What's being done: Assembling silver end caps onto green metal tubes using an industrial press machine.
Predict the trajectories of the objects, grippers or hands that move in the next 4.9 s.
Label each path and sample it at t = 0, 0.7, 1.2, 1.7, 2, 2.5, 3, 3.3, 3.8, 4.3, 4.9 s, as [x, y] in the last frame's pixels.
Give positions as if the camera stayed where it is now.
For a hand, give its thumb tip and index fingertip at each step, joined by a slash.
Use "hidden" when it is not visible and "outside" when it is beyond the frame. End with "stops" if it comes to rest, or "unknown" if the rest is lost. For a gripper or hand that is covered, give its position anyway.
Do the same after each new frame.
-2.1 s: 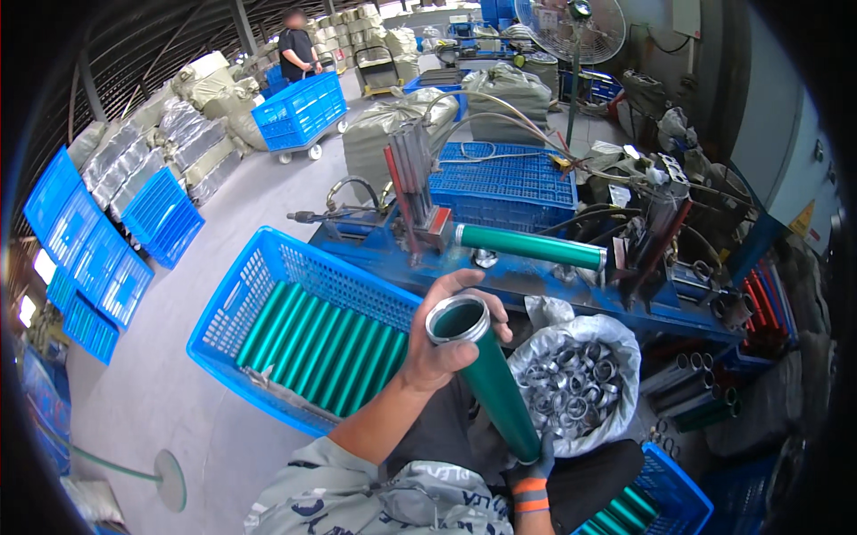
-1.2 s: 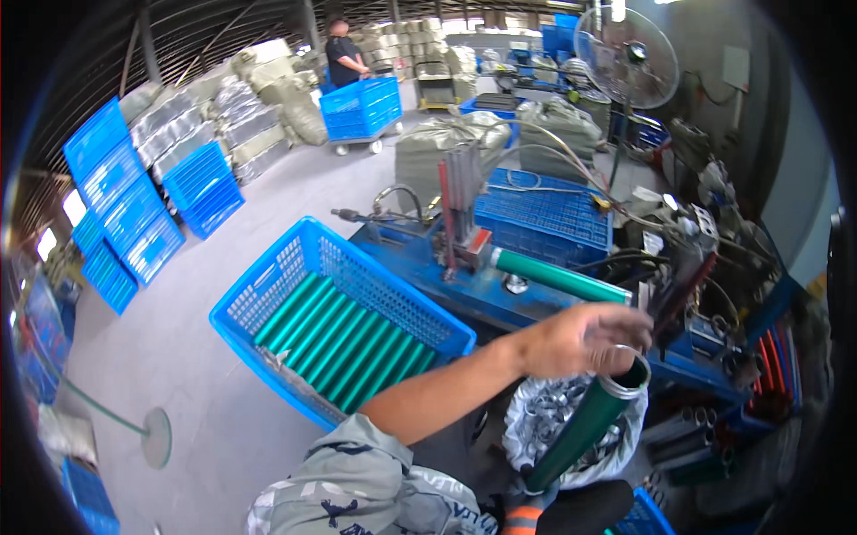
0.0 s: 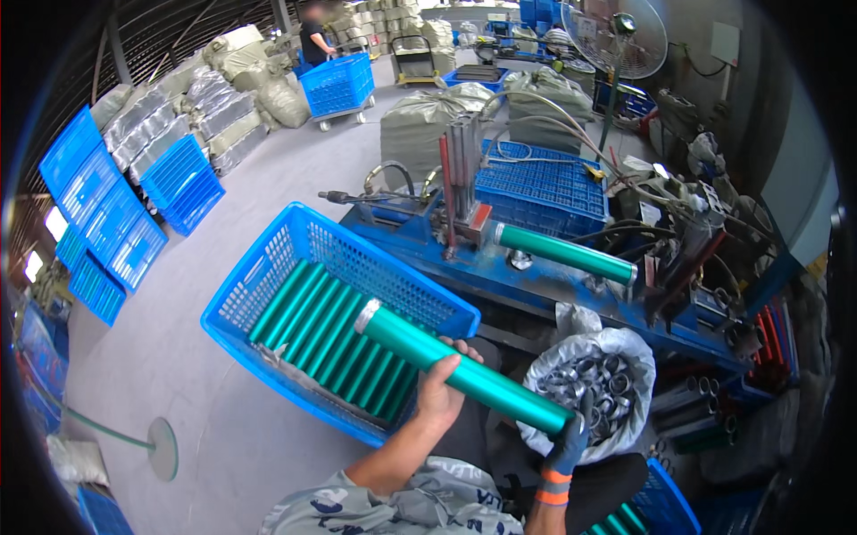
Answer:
green metal tube: [462, 372] [440, 340] [420, 297] [407, 244] [435, 260] [498, 310] [566, 296] [580, 275] [613, 269] [587, 256] [574, 255]
green metal tube: [565, 251] [565, 251] [555, 250] [647, 247] [653, 363] [643, 430] [653, 441] stops
silver end cap ring: [367, 317] [332, 308] [336, 311] [483, 325] [487, 340] [381, 267] [475, 269] [500, 242] [538, 286] [503, 226] [498, 231]
silver end cap ring: [568, 425] [544, 367] [488, 286] [350, 182] [400, 204] [598, 338] [614, 310] [627, 298] [649, 254] [643, 282] [636, 279]
left hand: [460, 360]/[454, 343] [423, 329]/[440, 324] [386, 297]/[411, 296] [441, 281]/[430, 267] [483, 302]/[468, 286] [471, 295]/[485, 300] [521, 276]/[530, 281] [545, 258]/[555, 262] [570, 270]/[581, 270] [574, 247]/[570, 249] [572, 245]/[562, 255]
right hand: [578, 421]/[587, 401] [543, 366]/[556, 341] [576, 268]/[588, 234] [622, 302]/[638, 281] [633, 405]/[634, 386] [632, 450]/[619, 436] [641, 461]/[630, 445] [639, 459]/[626, 440] [643, 460]/[632, 441] stops

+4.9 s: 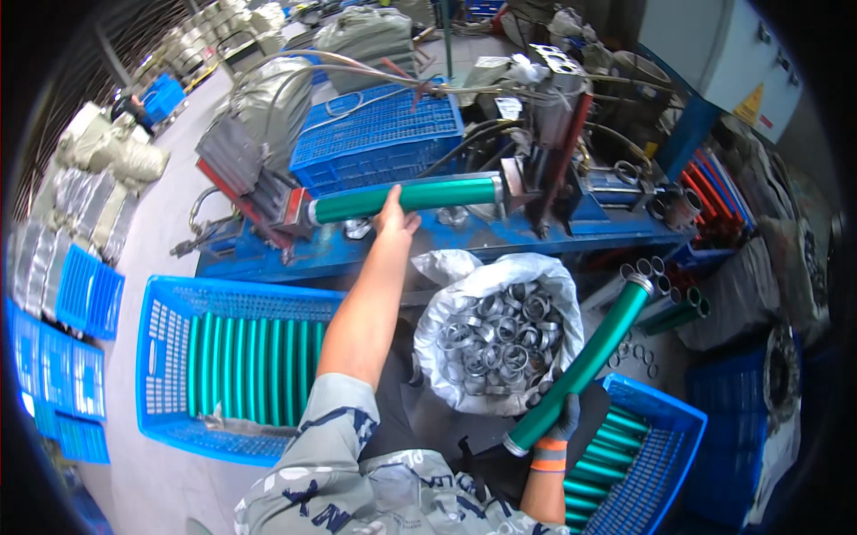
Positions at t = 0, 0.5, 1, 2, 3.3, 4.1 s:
green metal tube: [404, 197] [369, 187] [404, 196] stops
green metal tube: [584, 365] [627, 387] [584, 504] hidden hidden hidden
green metal tube: hidden hidden hidden hidden [256, 370] [290, 349]
silver end cap ring: [313, 211] [273, 208] hidden hidden hidden [318, 213]
silver end cap ring: [497, 189] [462, 173] hidden hidden hidden hidden
left hand: [400, 186]/[399, 199] [396, 184]/[403, 196] [359, 287]/[351, 279] [386, 376]/[375, 362] [277, 384]/[253, 382] [304, 362]/[284, 348]
right hand: [576, 397]/[557, 373] [635, 436]/[622, 415] [582, 502]/[575, 506] [624, 393]/[625, 380] [501, 374]/[505, 362] [508, 368]/[511, 354]

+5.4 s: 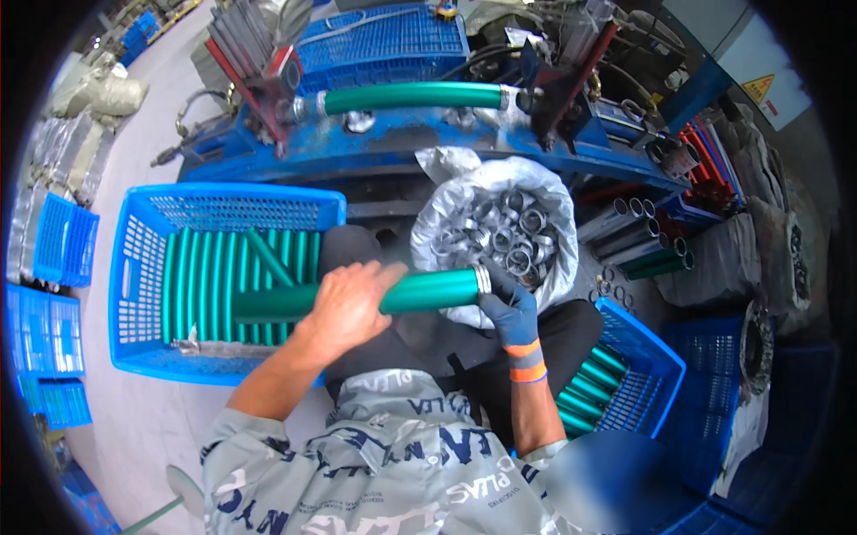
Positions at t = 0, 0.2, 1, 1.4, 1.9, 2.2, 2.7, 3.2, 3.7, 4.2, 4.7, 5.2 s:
green metal tube: [412, 95] [412, 95] [412, 95] [412, 95] [412, 95] [412, 95] [412, 95] [412, 95] [399, 103] [513, 34] [615, 194] [619, 226]
green metal tube: [362, 296] [365, 301] [387, 278] [387, 287] [383, 283] [381, 283] [376, 294] [355, 278] [314, 243] [376, 179] [439, 131] [427, 100]
silver end cap ring: [323, 102] [323, 102] [323, 102] [323, 102] [323, 102] [323, 102] [323, 102] [323, 102] [311, 113] [402, 176] [545, 295] [550, 321]
silver end cap ring: [503, 98] [503, 98] [503, 98] [503, 98] [503, 98] [503, 98] [503, 98] [503, 98] [494, 103] outside [666, 97] [671, 132]
silver end cap ring: [482, 282] [470, 275] [261, 277] [258, 291] [252, 288] [252, 291] [235, 284] [234, 280] [212, 276] [267, 170] [425, 53] [376, 27]
silver end cap ring: hidden hidden hidden [505, 279] [517, 273] [496, 278] [497, 301] [469, 278] [425, 216] [489, 199] [453, 211] [478, 175]
left hand: [385, 311]/[402, 272] [382, 318]/[389, 270] [321, 268]/[347, 265] [325, 285]/[347, 279] [321, 283]/[342, 274] [321, 283]/[343, 274] [315, 287]/[336, 274] [307, 276]/[329, 266] [281, 251]/[297, 243] [359, 180]/[363, 175] [448, 113]/[435, 126] [412, 81]/[419, 86]
right hand: [479, 303]/[483, 264] [488, 285]/[491, 246] [508, 275]/[510, 272] [535, 288]/[512, 271] [529, 274]/[519, 270] [514, 290]/[513, 274] [499, 322]/[508, 267] [484, 288]/[483, 250] [439, 112]/[444, 78] [524, 102]/[547, 63] [599, 240]/[597, 228] [600, 267]/[591, 255]

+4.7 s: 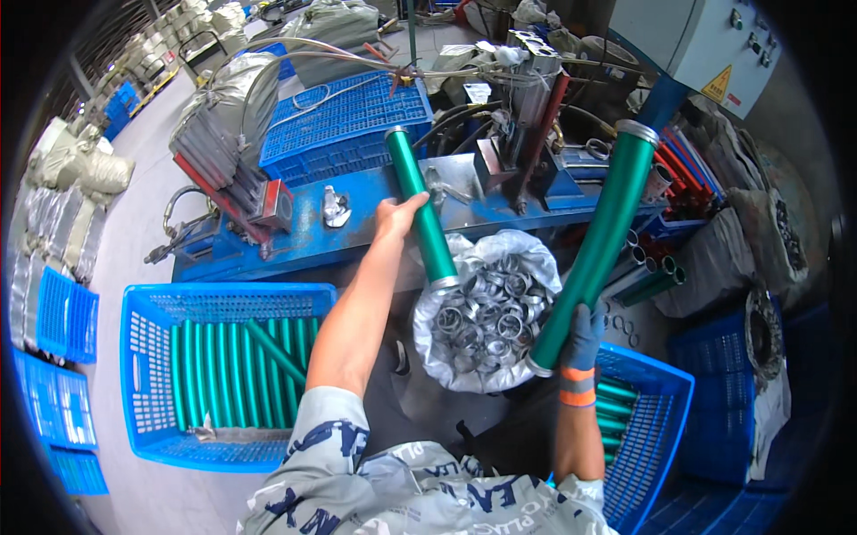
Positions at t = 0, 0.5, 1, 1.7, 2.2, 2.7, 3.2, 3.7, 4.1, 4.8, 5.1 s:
green metal tube: [599, 247] [606, 277] [613, 309] [597, 320] [649, 366] [582, 496] [557, 487] hidden hidden hidden hidden
green metal tube: [420, 209] [404, 184] [397, 186] [389, 181] stops
green metal tube: [279, 353] [279, 353] [279, 353] [279, 353] [279, 353] [279, 353] [279, 353] [279, 353] [259, 367] [268, 357] [238, 356]
silver end cap ring: [538, 366] [547, 386] [554, 412] [533, 426] [574, 450] hidden hidden hidden hidden hidden hidden
silver end cap ring: [637, 132] [647, 167] [656, 210] [643, 211] [708, 273] [639, 488] hidden hidden hidden hidden hidden
silver end cap ring: [395, 131] [343, 113] [296, 202] [297, 202] stops
silver end cap ring: [445, 285] [462, 253] [488, 179] [482, 172] stops
left hand: [425, 192]/[416, 203] [385, 169]/[393, 170] [379, 179]/[388, 182] [379, 167]/[388, 184] [357, 289]/[350, 282] [340, 276]/[334, 270] [357, 285]/[348, 278] [380, 310]/[368, 299] [311, 364]/[297, 369] [316, 369]/[314, 370] [262, 349]/[253, 349]
right hand: [585, 305]/[583, 290] [589, 329]/[580, 316] [602, 360]/[584, 350] [585, 371]/[572, 355] [624, 408]/[629, 395] [572, 487]/[568, 498] [548, 464]/[539, 471] [630, 374]/[632, 360] [485, 355]/[496, 325] [482, 354]/[483, 339] [474, 367]/[478, 347]

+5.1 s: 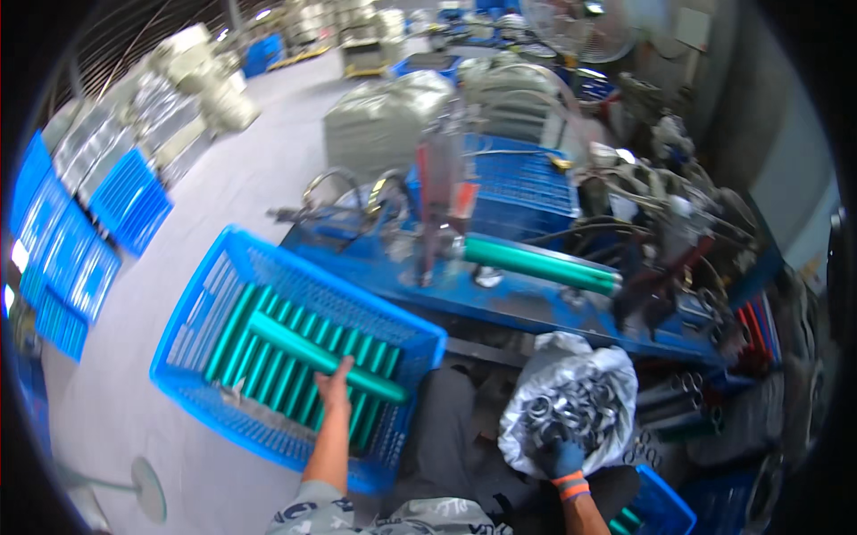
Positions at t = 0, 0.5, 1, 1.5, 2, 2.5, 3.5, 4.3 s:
green metal tube: [328, 358] [486, 402] [563, 442] [515, 458] [498, 449] [477, 429] [491, 442] [441, 385]
silver end cap ring: hidden hidden [630, 443] [606, 455] [595, 449] [428, 292] [381, 411] [330, 378]
silver end cap ring: hidden hidden hidden hidden hidden [585, 449] [573, 459] [545, 387]
left hand: [352, 361]/[339, 356] [477, 426]/[474, 392] [541, 453]/[565, 424] [491, 466]/[521, 437] [481, 460]/[510, 432] [495, 455]/[488, 416] [461, 432]/[477, 423] [409, 386]/[429, 382]
right hand: [540, 451]/[552, 435] [569, 434]/[578, 432] [647, 446]/[627, 419] [590, 473]/[608, 430] [584, 464]/[597, 423] [606, 461]/[600, 445] [568, 479]/[586, 444] [560, 290]/[568, 253]

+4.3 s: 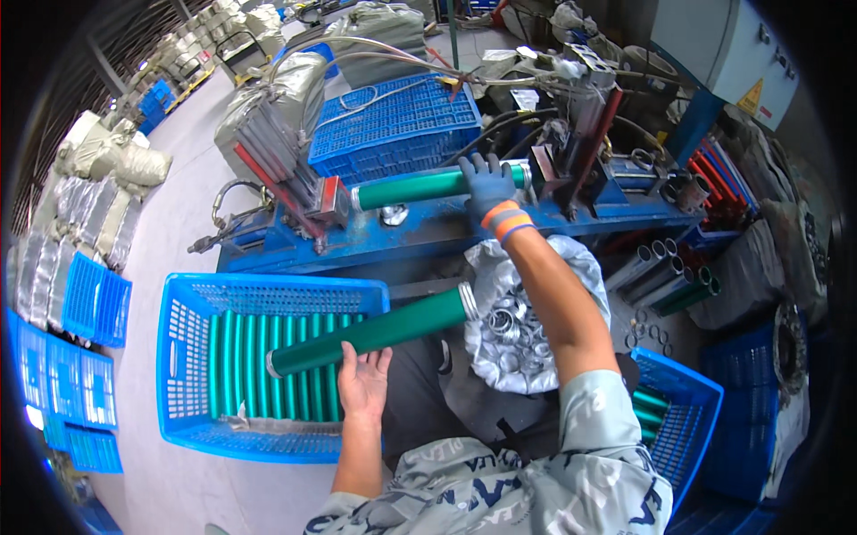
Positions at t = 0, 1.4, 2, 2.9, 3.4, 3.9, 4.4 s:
green metal tube: [439, 183] [736, 389] [591, 510] [589, 510] [584, 508] hidden hidden
green metal tube: [372, 333] [441, 181] stops
silver end cap ring: [356, 198] [649, 441] [536, 508] hidden hidden hidden hidden
silver end cap ring: [525, 174] [813, 309] [644, 507] hidden hidden hidden hidden
silver end cap ring: [272, 364] [351, 196] hidden hidden [359, 199] stops
silver end cap ring: [467, 302] [530, 174] hidden hidden [533, 178] stops
left hand: [343, 345]/[363, 334] [440, 173]/[444, 183] [410, 213]/[410, 212] [387, 360]/[378, 357] [377, 351]/[373, 345] [376, 401]/[364, 400] [335, 388]/[316, 386]
right hand: [470, 198]/[463, 160] [701, 415]/[710, 399] [578, 504]/[574, 512] [586, 481]/[581, 492] [587, 480]/[574, 491] [665, 381]/[669, 368] [535, 353]/[549, 324]

